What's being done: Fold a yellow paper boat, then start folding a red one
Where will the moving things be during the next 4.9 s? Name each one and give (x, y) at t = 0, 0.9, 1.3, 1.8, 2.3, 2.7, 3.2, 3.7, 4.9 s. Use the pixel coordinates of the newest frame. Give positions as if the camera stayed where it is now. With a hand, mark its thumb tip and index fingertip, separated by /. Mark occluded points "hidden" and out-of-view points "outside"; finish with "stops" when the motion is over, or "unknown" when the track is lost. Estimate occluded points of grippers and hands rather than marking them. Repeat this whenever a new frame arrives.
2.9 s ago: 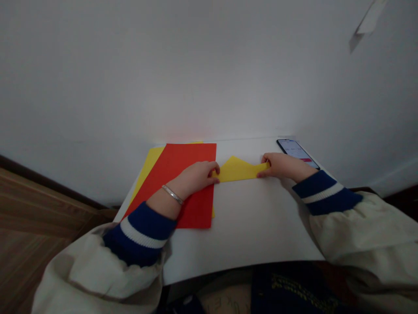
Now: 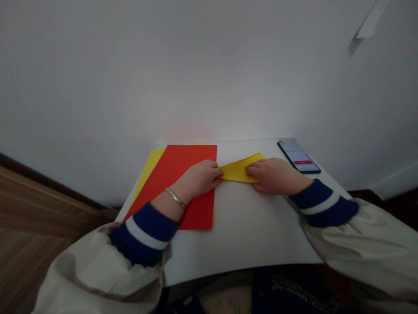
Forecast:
folded yellow paper: (240, 170) (251, 158) (250, 158) (249, 157) (248, 160) (248, 159) (252, 158) (252, 157) (246, 173)
left hand: (222, 178)/(220, 180) (229, 179)/(236, 173) (227, 179)/(236, 169) (227, 179)/(238, 171) (226, 178)/(239, 158) (225, 179)/(239, 159) (227, 177)/(239, 170) (228, 180)/(241, 174) (224, 193)/(233, 183)
right hand: (255, 182)/(251, 179) (240, 180)/(240, 179) (240, 181)/(235, 183) (242, 184)/(229, 184) (245, 184)/(239, 187) (245, 184)/(242, 188) (243, 184)/(235, 181) (243, 179)/(240, 180) (258, 160)/(260, 160)

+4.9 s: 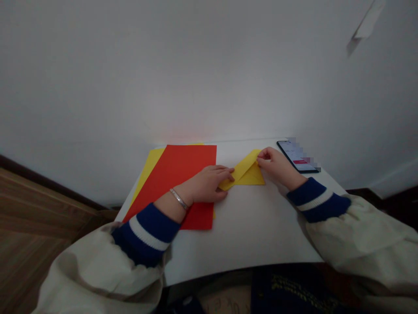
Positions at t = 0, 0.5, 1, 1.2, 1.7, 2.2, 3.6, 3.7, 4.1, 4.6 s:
folded yellow paper: (246, 172) (241, 173) (242, 166) (240, 165) (229, 161) (231, 168) (207, 162) stops
left hand: (225, 191)/(234, 182) (230, 191)/(234, 173) (226, 176)/(231, 171) (225, 172)/(225, 172) (223, 167)/(226, 161) (223, 173)/(233, 164) (233, 181)/(233, 179) (233, 182)/(236, 177) (235, 183)/(240, 180) (235, 184)/(239, 181)
right hand: (257, 159)/(259, 160) (259, 155)/(260, 152) (256, 167)/(249, 159) (254, 167)/(249, 166) (248, 174)/(242, 173) (245, 174)/(239, 168) (245, 189)/(237, 183) (246, 188)/(238, 182) (247, 181)/(246, 181) (244, 183)/(244, 182)

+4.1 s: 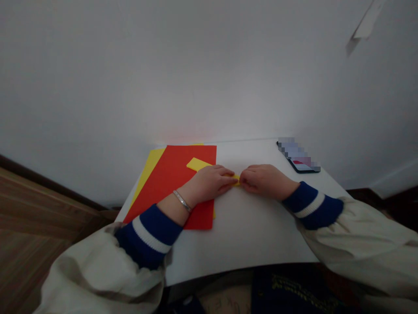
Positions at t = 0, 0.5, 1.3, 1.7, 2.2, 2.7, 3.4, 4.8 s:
folded yellow paper: (204, 165) (204, 166) (205, 166) (205, 166) (206, 167) (202, 169) (205, 166) (231, 178)
left hand: (232, 186)/(237, 182) (232, 187)/(237, 184) (230, 188)/(240, 184) (234, 188)/(240, 188) (232, 189)/(239, 189) (226, 192)/(232, 191) (232, 188)/(236, 186) (230, 185)/(230, 172)
right hand: (244, 184)/(243, 184) (241, 186)/(241, 185) (240, 180)/(245, 180) (242, 179)/(245, 180) (243, 179)/(248, 179) (248, 183)/(246, 183) (246, 181)/(246, 185) (242, 179)/(242, 175)

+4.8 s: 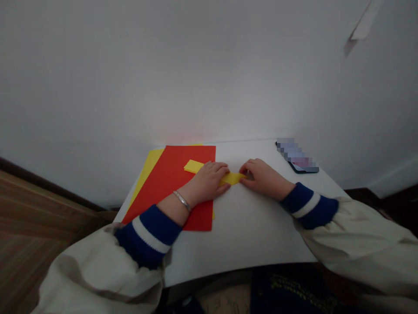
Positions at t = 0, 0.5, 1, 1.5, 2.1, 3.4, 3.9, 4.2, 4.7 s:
folded yellow paper: (230, 178) (232, 179) (223, 195) (217, 163) (227, 185) (230, 181) (232, 182) (236, 182) (236, 180)
left hand: (229, 185)/(229, 173) (231, 185)/(234, 173) (232, 186)/(236, 178) (215, 156)/(187, 132) (229, 185)/(242, 180) (231, 189)/(228, 172) (227, 178)/(228, 175) (231, 187)/(234, 177) (230, 187)/(228, 184)

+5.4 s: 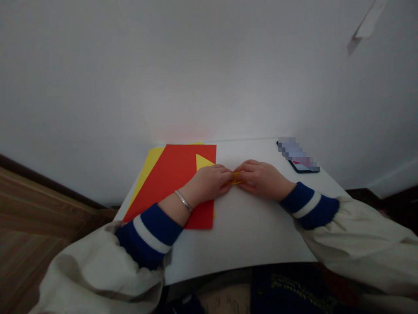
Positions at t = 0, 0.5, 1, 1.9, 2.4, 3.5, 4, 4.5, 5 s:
folded yellow paper: (208, 163) (209, 163) (208, 163) (207, 163) (204, 162) (231, 174) (203, 165) stops
right hand: (239, 184)/(235, 180) (238, 181)/(239, 180) (239, 180)/(237, 169) (244, 179)/(246, 179) (246, 182)/(244, 180) (243, 182)/(244, 184) (244, 185)/(235, 182) (245, 180)/(245, 182) (246, 180)/(247, 183)

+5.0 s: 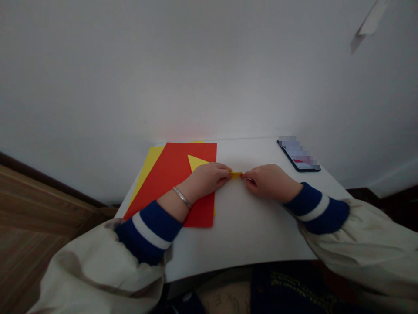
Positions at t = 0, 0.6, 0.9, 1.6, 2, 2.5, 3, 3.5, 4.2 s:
folded yellow paper: (201, 163) (203, 164) (222, 176) (232, 178) (233, 178) (221, 149) (234, 164) (234, 165) (236, 168)
left hand: (227, 179)/(229, 180) (228, 184)/(230, 186) (228, 178)/(230, 179) (229, 179)/(233, 173) (231, 180)/(234, 173) (233, 167)/(232, 171) (233, 180)/(233, 183) (234, 190)/(239, 174) (234, 200)/(236, 171)
right hand: (247, 180)/(249, 183) (248, 181)/(241, 181) (251, 176)/(246, 178) (241, 182)/(242, 177) (239, 177)/(241, 177) (244, 176)/(244, 175) (243, 182)/(239, 185) (238, 190)/(235, 192) (237, 192)/(240, 193)

